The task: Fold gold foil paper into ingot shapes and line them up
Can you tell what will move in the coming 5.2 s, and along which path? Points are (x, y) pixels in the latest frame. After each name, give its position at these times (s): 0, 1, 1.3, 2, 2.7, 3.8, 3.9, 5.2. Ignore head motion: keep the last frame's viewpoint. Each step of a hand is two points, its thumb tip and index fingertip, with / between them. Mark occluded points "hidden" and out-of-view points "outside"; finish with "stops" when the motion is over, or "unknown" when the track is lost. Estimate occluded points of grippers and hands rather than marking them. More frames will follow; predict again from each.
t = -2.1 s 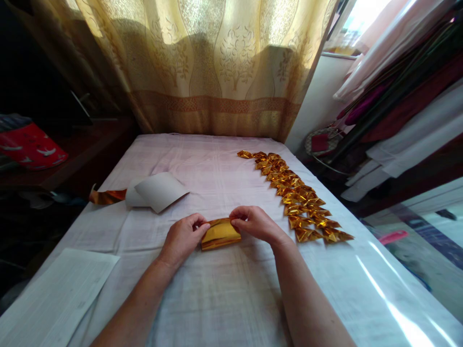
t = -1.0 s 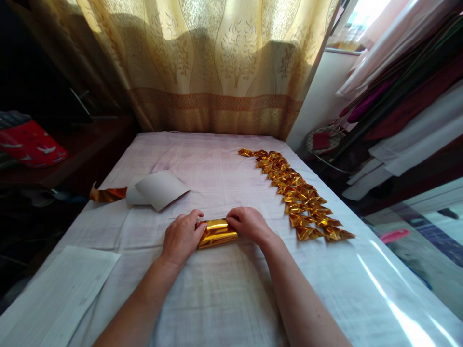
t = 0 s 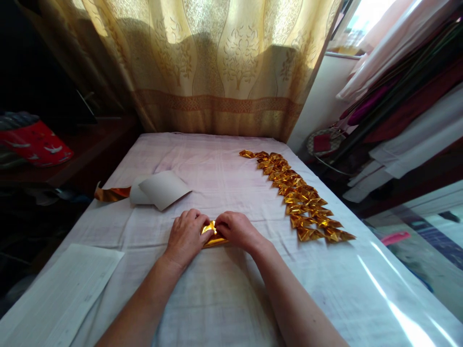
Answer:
left hand: (210, 231)/(208, 226) (211, 239)/(208, 226) (210, 239)/(209, 227) (210, 240)/(208, 227) (216, 241)/(209, 228) (201, 246)/(208, 226) (200, 246)/(208, 227) (212, 271)/(218, 245)
right hand: (219, 227)/(214, 230) (218, 242)/(223, 240) (232, 243)/(234, 238) (215, 257)/(218, 229) unknown

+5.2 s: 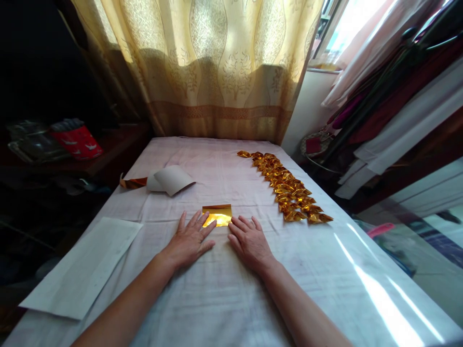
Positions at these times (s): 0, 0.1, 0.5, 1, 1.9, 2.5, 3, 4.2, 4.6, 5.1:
gold foil sheet with white back: (217, 216) (217, 217) (217, 225) (207, 225) (217, 225) stops
left hand: (211, 241)/(216, 223) (212, 242)/(217, 225) (211, 236)/(215, 234) (207, 233)/(211, 222) (207, 236)/(210, 232) (210, 237)/(209, 235) (209, 233)/(208, 234) (202, 225)/(198, 234) stops
right hand: (230, 235)/(226, 225) (230, 235)/(227, 229) (226, 231)/(220, 224) (209, 227)/(208, 214) (224, 238)/(219, 235) (225, 235)/(221, 235) (226, 232)/(223, 233) (228, 224)/(231, 229) stops

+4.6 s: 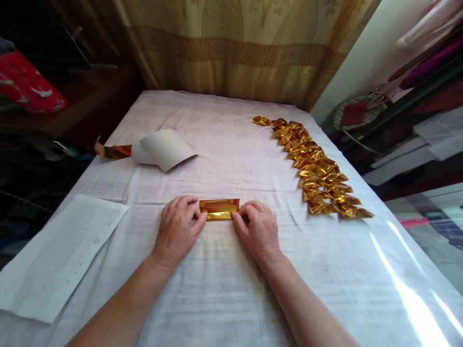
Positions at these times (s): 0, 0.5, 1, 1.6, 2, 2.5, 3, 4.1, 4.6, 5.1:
left hand: (203, 213)/(198, 221) (202, 213)/(198, 220) (201, 214)/(198, 219) (201, 214)/(199, 214) (212, 223)/(217, 216) (231, 249)/(231, 220) (204, 247)/(210, 219) (203, 239)/(209, 218) stops
right hand: (236, 211)/(239, 219) (236, 212)/(239, 214) (236, 213)/(235, 213) (226, 212)/(235, 214) (238, 212)/(238, 213) (238, 212)/(238, 213) (238, 212)/(238, 213) (242, 222)/(240, 203) (239, 215)/(237, 208) (239, 217)/(235, 206)

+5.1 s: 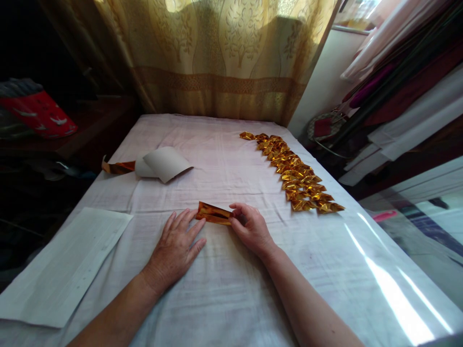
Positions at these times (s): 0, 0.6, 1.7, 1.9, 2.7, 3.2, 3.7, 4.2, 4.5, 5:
left hand: (201, 238)/(204, 221) (206, 242)/(207, 218) (188, 231)/(200, 224) (192, 233)/(204, 227) (198, 227)/(194, 232) (197, 227)/(192, 234) (196, 227)/(198, 224) (199, 230)/(205, 222) (216, 251)/(220, 230) (188, 242)/(195, 231)
right hand: (233, 218)/(229, 208) (228, 223)/(219, 211) (230, 225)/(219, 208) (230, 226)/(217, 219) (226, 221)/(227, 227) (227, 221)/(226, 214) (218, 224)/(224, 223) (232, 219)/(232, 222) stops

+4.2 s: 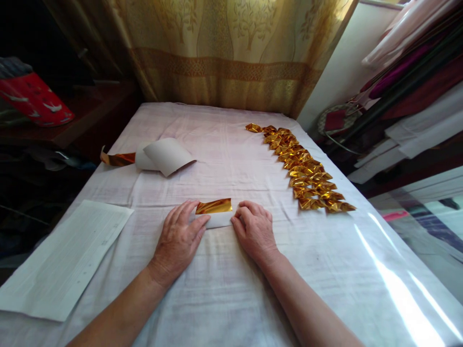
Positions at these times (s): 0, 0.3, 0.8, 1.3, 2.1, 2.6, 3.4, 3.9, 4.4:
gold foil sheet with white back: (215, 213) (216, 211) (214, 213) (214, 209) (215, 208) (214, 211) (215, 211) (221, 219) (226, 219)
left hand: (202, 226)/(209, 218) (219, 248)/(224, 227) (191, 238)/(197, 227) (193, 237)/(199, 225) (196, 227)/(195, 207) (196, 227)/(196, 215) (196, 229)/(202, 222) (195, 223)/(197, 214) (217, 254)/(224, 227)
right hand: (236, 216)/(236, 219) (236, 216)/(236, 219) (236, 216)/(236, 218) (206, 252)/(198, 227) (228, 223)/(228, 208) (230, 223)/(230, 211) (233, 219)/(230, 218) (240, 216)/(246, 191) (238, 210)/(238, 190)

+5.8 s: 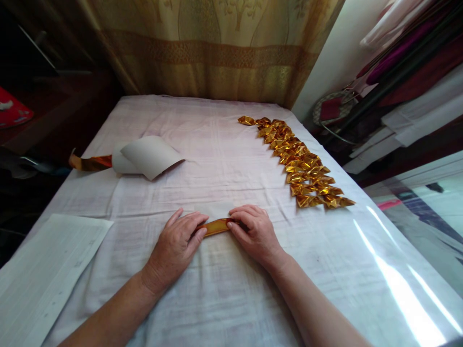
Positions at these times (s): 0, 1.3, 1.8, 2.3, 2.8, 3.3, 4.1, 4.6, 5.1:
gold foil sheet with white back: (216, 222) (213, 216) (213, 216) (214, 216) (214, 215) (215, 216) (215, 219) (203, 218) (213, 218)
left hand: (203, 229)/(208, 220) (221, 254)/(226, 235) (221, 254)/(227, 234) (220, 253)/(226, 233) (220, 252)/(225, 230) (220, 252)/(225, 231) (193, 253)/(206, 236) (196, 253)/(204, 235) (192, 252)/(201, 237)
right hand: (230, 222)/(228, 222) (230, 220)/(227, 216) (233, 218)/(230, 218) (233, 216)/(229, 218) (227, 222)/(230, 219) (238, 222)/(229, 217) (238, 223)/(229, 217) (217, 242)/(205, 227) (237, 237)/(226, 225)

